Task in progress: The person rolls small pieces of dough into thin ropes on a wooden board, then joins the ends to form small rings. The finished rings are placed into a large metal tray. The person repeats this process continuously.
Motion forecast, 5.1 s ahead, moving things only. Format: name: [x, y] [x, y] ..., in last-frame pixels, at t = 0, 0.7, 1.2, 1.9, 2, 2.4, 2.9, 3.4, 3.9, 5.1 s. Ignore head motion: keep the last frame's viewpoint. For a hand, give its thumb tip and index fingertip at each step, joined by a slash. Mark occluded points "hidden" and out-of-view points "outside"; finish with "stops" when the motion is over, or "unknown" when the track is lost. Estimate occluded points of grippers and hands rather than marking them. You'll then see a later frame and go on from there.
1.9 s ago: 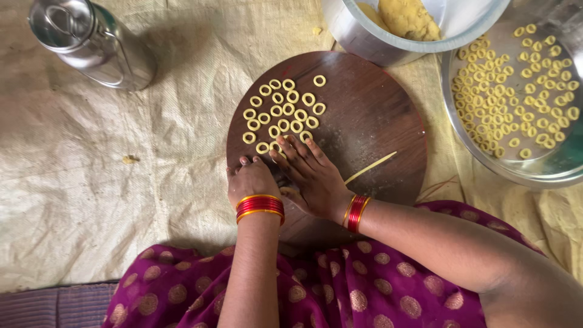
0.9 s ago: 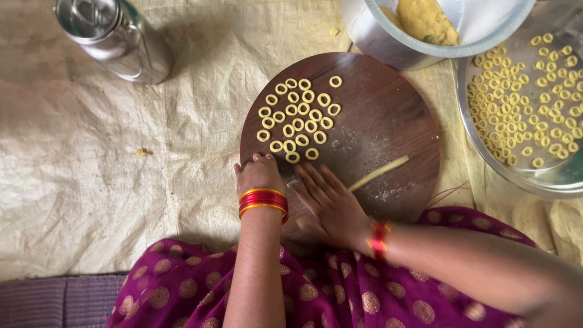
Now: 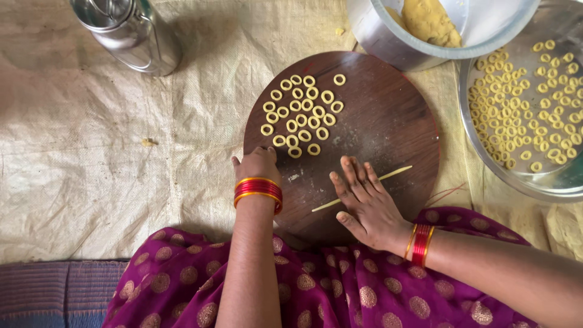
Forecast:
round wooden board: [343, 149] [343, 149] [343, 149] [343, 149] [343, 149] [347, 150] [342, 149] [334, 158] [336, 171] [327, 161]
thin dough rope: [362, 189] [365, 200] [358, 171] [354, 155] [357, 166] [356, 191] stops
left hand: [264, 161]/[270, 149] [264, 162]/[266, 152] [264, 161]/[265, 152] [267, 150]/[263, 159] [265, 150]/[261, 158] [266, 163]/[264, 155] [239, 169]/[228, 175] [228, 182]/[209, 183] [362, 242]/[341, 250] [362, 250]/[346, 242]
right hand: [336, 219]/[333, 173] [359, 216]/[358, 169] [342, 158]/[342, 113] [350, 122]/[349, 82] [356, 146]/[352, 105] [453, 158]/[437, 136] [409, 146]/[412, 146] [397, 160]/[402, 163] [399, 150]/[398, 149] [408, 157]/[404, 149]

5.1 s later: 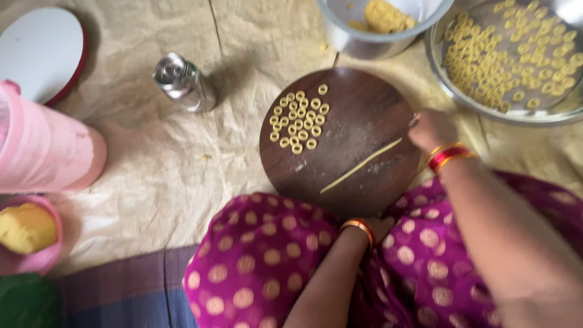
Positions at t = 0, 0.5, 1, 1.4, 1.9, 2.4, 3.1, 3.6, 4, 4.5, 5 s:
thin dough rope: [361, 165] [358, 167] [360, 164] [355, 149] [347, 153] [341, 146] [342, 141] [355, 159] [354, 159] [350, 153] [353, 157]
left hand: [394, 219]/[385, 218] [321, 185]/[317, 177] [327, 183]/[327, 181] [327, 172]/[322, 168] [309, 168]/[295, 164] [294, 122]/[289, 105] [283, 101]/[288, 108] [277, 99]/[286, 108] [276, 99]/[282, 107] [273, 98]/[277, 107] [271, 99]/[275, 108]
right hand: [415, 129]/[411, 123] [388, 162]/[382, 149] [388, 149]/[385, 144] [384, 134]/[380, 129] [366, 136]/[365, 116] [316, 152]/[316, 118] [317, 148]/[318, 118] [325, 194]/[318, 168] [329, 202]/[323, 174] [319, 188]/[313, 164] [307, 187]/[304, 162]

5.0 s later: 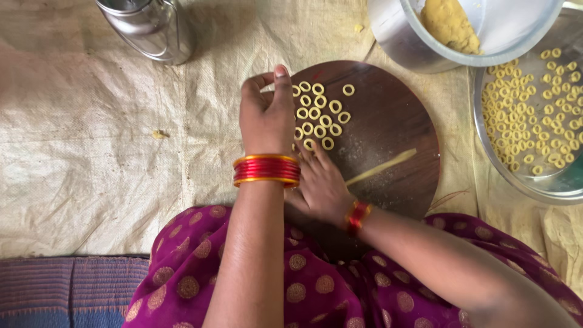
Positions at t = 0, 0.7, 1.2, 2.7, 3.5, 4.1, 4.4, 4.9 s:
thin dough rope: [355, 179] [360, 186] [377, 196] [377, 194] [380, 194] [378, 192] [383, 190] [377, 191]
left hand: [282, 71]/[274, 82] [285, 71]/[267, 79] [285, 75]/[263, 83] [285, 76]/[261, 84] [285, 76]/[262, 84] [285, 75]/[259, 84] [284, 74]/[260, 85] [280, 71]/[256, 82]
right hand: [282, 195]/[281, 159] [297, 196]/[292, 161] [333, 230]/[326, 191] [382, 194]/[376, 157] [404, 181]/[403, 141] [392, 174]/[388, 128] [336, 228]/[320, 192] [337, 230]/[326, 194]

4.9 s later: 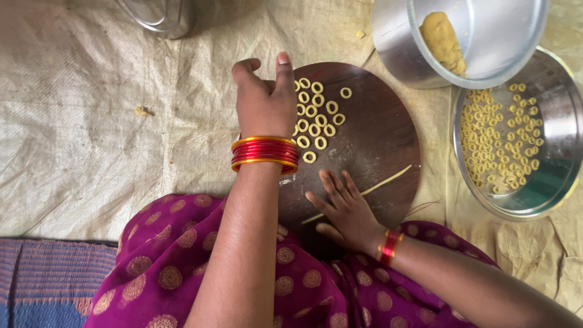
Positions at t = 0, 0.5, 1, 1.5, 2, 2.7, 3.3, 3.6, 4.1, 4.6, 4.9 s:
thin dough rope: [359, 194] [348, 175] [359, 197] [359, 193] [358, 189] [365, 181] [361, 168] [358, 167] [359, 163] stops
left hand: [285, 58]/[256, 66] [288, 52]/[257, 59] [292, 53]/[261, 58] [307, 80]/[291, 87] [327, 117]/[313, 124] [314, 156]/[308, 173] [316, 181]/[316, 165] [318, 170]/[313, 170] [320, 170]/[315, 174] [324, 155]/[323, 155] [331, 146]/[330, 143]
right hand: [316, 228]/[309, 191] [284, 182]/[283, 142] [321, 203]/[319, 170] [358, 165]/[373, 132] [316, 209]/[319, 205] [322, 192]/[320, 187] [338, 170]/[334, 158] [344, 161]/[337, 152] [346, 156]/[341, 147] [343, 158]/[337, 144] [345, 156]/[335, 150]

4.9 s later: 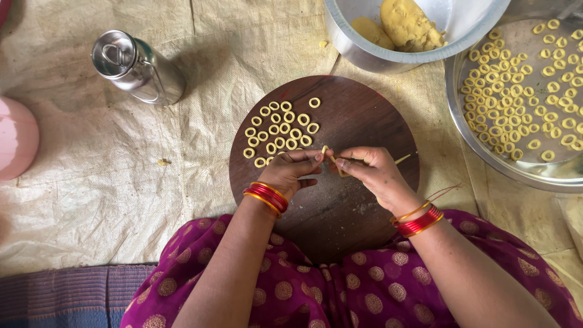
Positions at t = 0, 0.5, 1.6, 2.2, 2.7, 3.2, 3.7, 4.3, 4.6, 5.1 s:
small dough ring: hidden hidden hidden [321, 153] [324, 158] [329, 166] [332, 167] [317, 156] [310, 151] [309, 170]
left hand: [320, 158]/[326, 154] [330, 159]/[336, 149] [319, 160]/[329, 151] [322, 161]/[321, 155] [330, 168]/[322, 160] [323, 160]/[328, 167] [322, 164]/[327, 167] [288, 153]/[285, 152] [308, 154]/[305, 154] [295, 168]/[306, 158]
right hand: [340, 163]/[332, 159] [337, 166]/[327, 164] [340, 166]/[331, 164] [344, 159]/[338, 159] [345, 159]/[338, 157] [347, 153]/[338, 155] [349, 155]/[340, 154] [356, 149]/[349, 149] [354, 150]/[348, 150] [349, 154]/[341, 152]

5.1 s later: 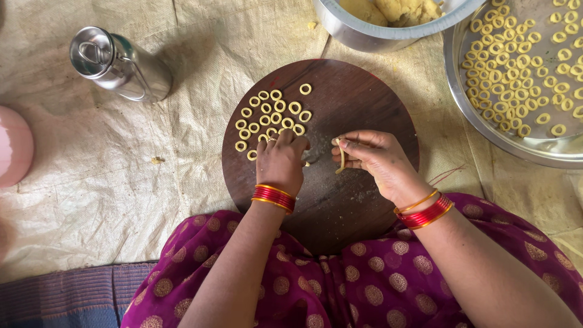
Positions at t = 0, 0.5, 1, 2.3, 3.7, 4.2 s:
thin dough rope: [343, 162] [338, 166] [330, 169] [338, 163] [337, 154] [342, 156]
left hand: [292, 159]/[303, 149] [325, 153]/[334, 141] [319, 152]/[323, 149] [327, 163]/[331, 174] [323, 167]/[326, 172] [319, 154]/[322, 158]
right hand: [345, 143]/[338, 141] [343, 151]/[331, 153] [344, 153]/[333, 145] [329, 164]/[331, 160] [338, 159]/[330, 149] [336, 165]/[328, 151]

